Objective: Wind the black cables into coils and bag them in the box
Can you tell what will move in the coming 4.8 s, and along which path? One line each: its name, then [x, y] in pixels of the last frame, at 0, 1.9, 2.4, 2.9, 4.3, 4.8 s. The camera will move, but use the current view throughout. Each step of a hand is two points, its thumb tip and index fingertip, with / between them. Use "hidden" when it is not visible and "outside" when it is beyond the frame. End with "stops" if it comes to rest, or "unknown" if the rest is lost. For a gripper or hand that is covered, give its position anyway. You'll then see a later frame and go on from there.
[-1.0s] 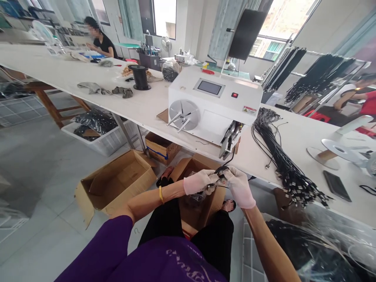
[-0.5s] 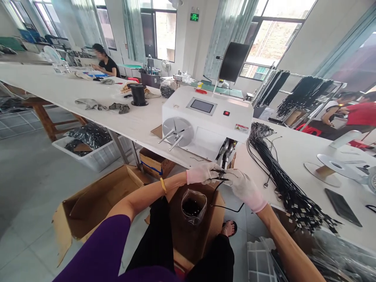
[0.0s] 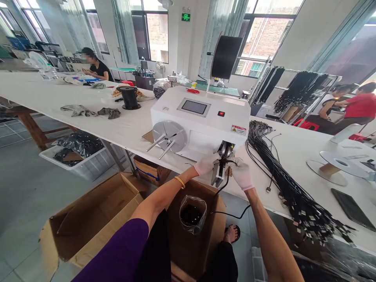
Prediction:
black cable: [224, 162] [191, 279] hidden hidden hidden hidden
black cable: hidden hidden [263, 170] [234, 206] [180, 264] [193, 230]
right hand: [230, 163]/[226, 162] [188, 281]/[187, 262] [267, 189]/[270, 190] [227, 250]/[223, 250] [182, 259]/[180, 257] [200, 227]/[197, 227]

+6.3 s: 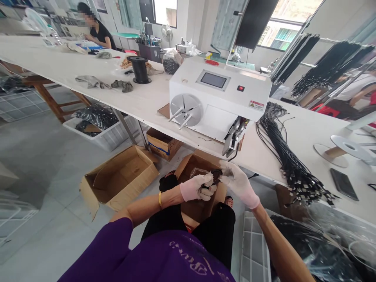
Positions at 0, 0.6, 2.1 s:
black cable: [216, 176] [232, 155] [236, 137]
left hand: [214, 176]/[207, 185] [233, 154]/[228, 153] [229, 136]/[232, 139]
right hand: [222, 176]/[218, 169] [237, 158]/[231, 156] [242, 136]/[242, 138]

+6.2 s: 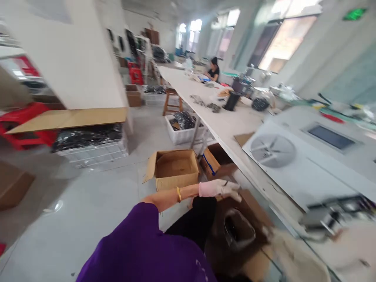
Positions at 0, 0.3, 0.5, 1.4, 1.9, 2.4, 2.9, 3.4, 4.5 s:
black cable: [226, 185] [235, 227] [253, 237] [266, 232] [293, 248] [303, 246] [338, 238] [344, 221] [300, 251]
left hand: [238, 196]/[244, 192] [243, 206]/[251, 209] [254, 230]/[257, 240] [275, 248]/[266, 246] [298, 240]/[284, 241] [317, 255]/[295, 252] [335, 237]/[329, 231] [327, 211]/[330, 216] unknown
right hand: [274, 225]/[268, 222] [238, 237]/[241, 249] [250, 239]/[245, 247] [276, 238]/[271, 239] [310, 253]/[308, 265] [309, 255]/[307, 243] [344, 249]/[334, 239] [357, 230]/[350, 224] [308, 255]/[301, 246]

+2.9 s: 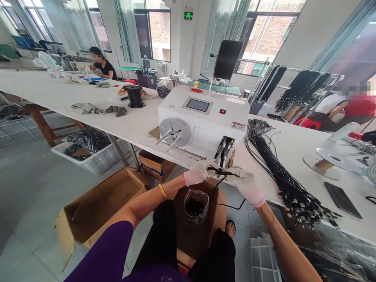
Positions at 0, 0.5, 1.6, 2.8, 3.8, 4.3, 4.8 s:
black cable: [221, 172] [225, 154] [210, 199] hidden hidden hidden hidden
black cable: hidden hidden hidden [279, 166] [214, 217] [193, 224] [190, 215]
left hand: [219, 173]/[217, 170] [218, 154]/[221, 155] unknown
right hand: [225, 176]/[221, 173] [230, 155]/[227, 153] [213, 198]/[210, 194] [288, 181]/[286, 180] [198, 222]/[200, 232] [192, 227]/[198, 236] [203, 211]/[201, 213]

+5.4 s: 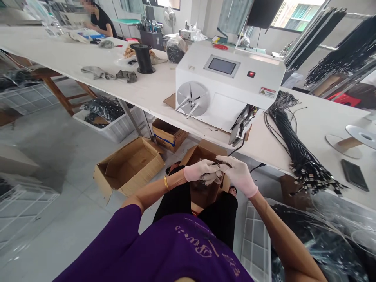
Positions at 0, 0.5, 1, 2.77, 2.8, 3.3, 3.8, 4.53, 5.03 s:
black cable: [217, 166] [216, 171] [220, 167] [244, 125] [244, 125] [232, 155] [214, 209] [209, 176] hidden
left hand: [221, 169]/[219, 176] [216, 166]/[212, 171] [222, 166]/[220, 173] [239, 124]/[241, 126] [239, 124]/[241, 126] [228, 146]/[231, 153] [221, 213]/[217, 215] [216, 172]/[215, 176] [208, 183]/[206, 184]
right hand: [221, 164]/[215, 158] [220, 166]/[224, 173] [225, 163]/[222, 160] [250, 124]/[248, 126] [251, 124]/[248, 126] [236, 155]/[233, 151] [217, 201]/[215, 195] [230, 192]/[227, 190] [288, 156]/[284, 152]

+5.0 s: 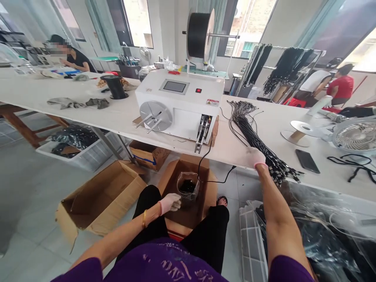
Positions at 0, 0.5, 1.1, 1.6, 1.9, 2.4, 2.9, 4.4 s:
black cable: [241, 137] [232, 145] [217, 159] [187, 165] [182, 192] [175, 186] [168, 176] [179, 176]
left hand: [183, 195]/[182, 196] [178, 184]/[177, 184] [220, 169]/[223, 175] [170, 172]/[177, 174] [157, 174]/[166, 169] [164, 183]/[177, 184] [156, 169]/[170, 165] [176, 168]/[180, 177]

